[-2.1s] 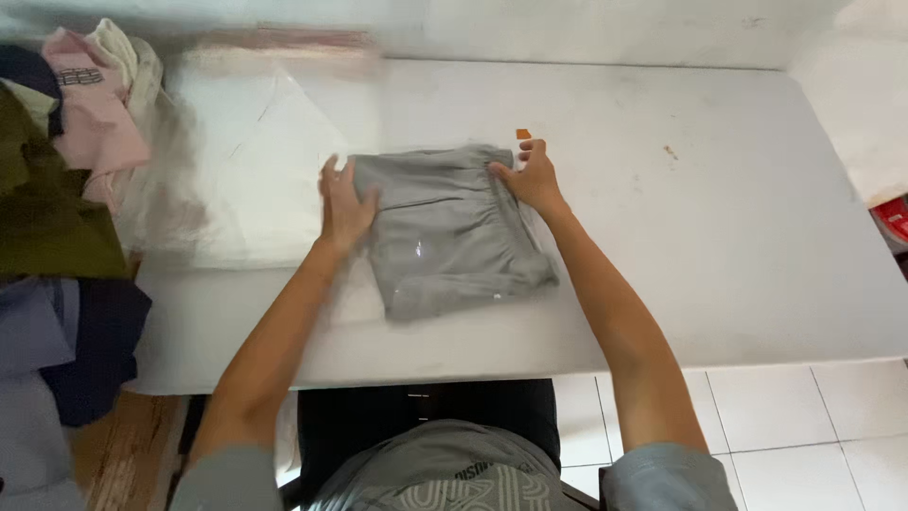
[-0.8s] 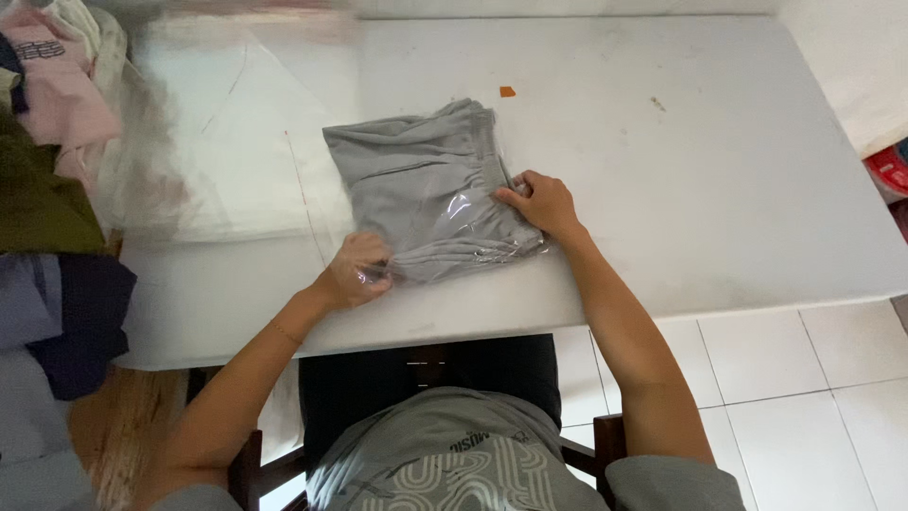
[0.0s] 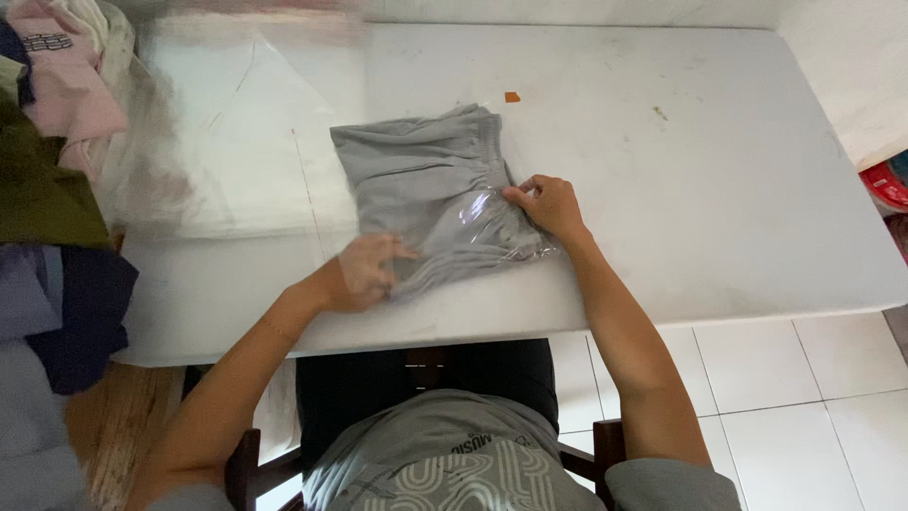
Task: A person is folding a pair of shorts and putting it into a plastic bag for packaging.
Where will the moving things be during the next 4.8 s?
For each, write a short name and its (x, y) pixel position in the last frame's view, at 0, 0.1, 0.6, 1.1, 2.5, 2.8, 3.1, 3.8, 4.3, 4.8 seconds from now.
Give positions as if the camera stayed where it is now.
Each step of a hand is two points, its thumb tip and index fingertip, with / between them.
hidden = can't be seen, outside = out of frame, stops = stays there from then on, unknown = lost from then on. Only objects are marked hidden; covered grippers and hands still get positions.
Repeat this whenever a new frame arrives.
left hand: (397, 289)/(395, 287) (392, 298)/(399, 296) (387, 264)/(385, 255) (378, 279)/(379, 268) (462, 265)/(475, 243) (474, 277)/(491, 231) (406, 281)/(401, 263) (402, 287)/(411, 267) (429, 303)/(442, 290) (375, 194)/(379, 175)
right hand: (502, 195)/(522, 197) (504, 194)/(521, 197) (533, 194)/(543, 205) (518, 215)/(537, 201) (514, 173)/(523, 180) (520, 174)/(542, 178) (519, 232)/(560, 205) (535, 228)/(565, 209) (517, 210)/(544, 197) (473, 137)/(474, 132)

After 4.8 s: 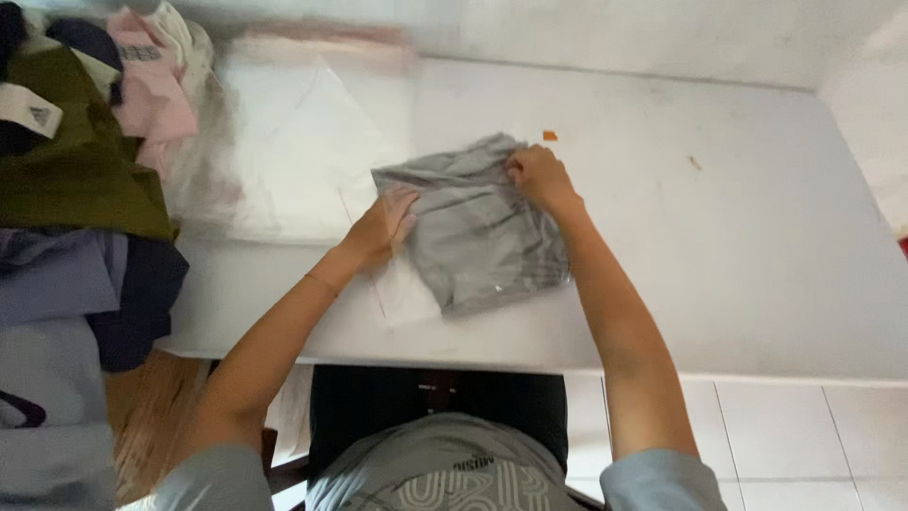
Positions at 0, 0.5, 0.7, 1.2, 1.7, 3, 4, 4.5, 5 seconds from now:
folded gray shorts: (475, 224) (479, 221) (477, 221) (476, 223) (479, 223) (490, 177) stops
clear plastic bag: (461, 231) (465, 228) (464, 227) (463, 229) (466, 230) (489, 192) stops
left hand: (413, 216)/(418, 198) (432, 192)/(441, 184) (451, 184)/(455, 175) (463, 173)/(465, 166) (451, 192)/(453, 166) (411, 216)/(397, 193) (554, 251)/(561, 225) (535, 270)/(538, 258) (457, 196)/(459, 178)
right hand: (510, 170)/(511, 166) (514, 177)/(512, 159) (513, 179)/(513, 159) (512, 185)/(514, 162) (529, 193)/(551, 166) (571, 233)/(582, 204) (577, 219)/(580, 214) (587, 260)/(581, 237) (529, 217)/(530, 190)

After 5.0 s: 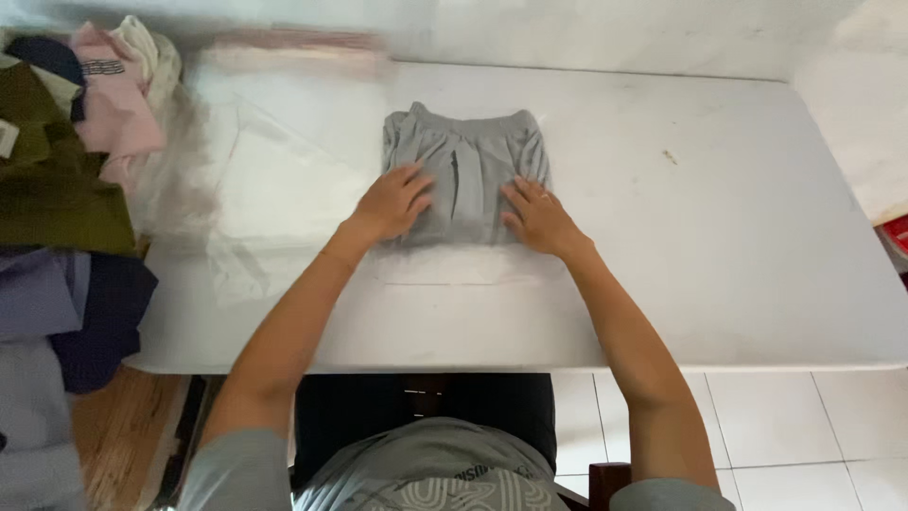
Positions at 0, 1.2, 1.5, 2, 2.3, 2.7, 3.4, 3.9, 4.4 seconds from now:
left hand: (428, 197)/(431, 179) (382, 259)/(376, 257) (386, 263)/(384, 247) (385, 244)/(373, 248) (382, 250)/(370, 251) (376, 244)/(372, 247) (373, 206)/(377, 220) (378, 201)/(376, 218) (378, 214)/(372, 225)
right hand: (503, 216)/(504, 189) (566, 248)/(561, 238) (557, 242)/(561, 241) (557, 237)/(562, 238) (556, 242)/(558, 238) (565, 221)/(565, 229) (559, 208)/(557, 220) (558, 204)/(555, 218) (558, 208)/(563, 216)

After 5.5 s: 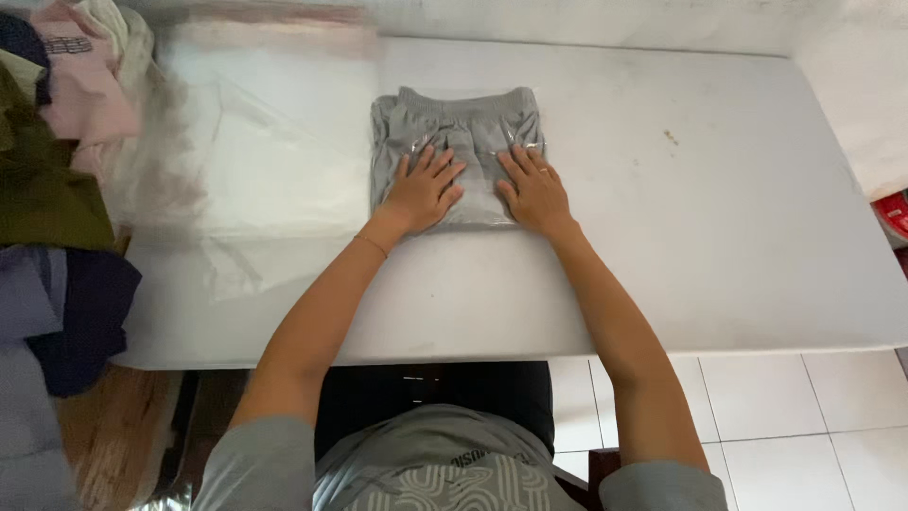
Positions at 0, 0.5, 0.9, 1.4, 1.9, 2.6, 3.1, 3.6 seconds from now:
folded gray shorts: (458, 160) (457, 162) (458, 162) (457, 167) (458, 163) (494, 118) (537, 217) (542, 215)
clear plastic bag: (458, 160) (457, 162) (458, 162) (457, 167) (458, 163) (494, 118) (537, 220) (542, 216)
left hand: (460, 190)/(461, 170) (461, 189)/(462, 171) (448, 192)/(450, 162) (383, 253)/(387, 216) (397, 242)/(385, 216) (352, 84)/(348, 110) (457, 147)/(437, 142) (507, 254)/(501, 219)
right hand: (499, 184)/(500, 157) (497, 189)/(497, 165) (511, 185)/(514, 161) (544, 233)/(549, 198) (550, 195)/(549, 181) (650, 47)/(645, 73) (623, 151)/(627, 170) (559, 249)/(575, 221)

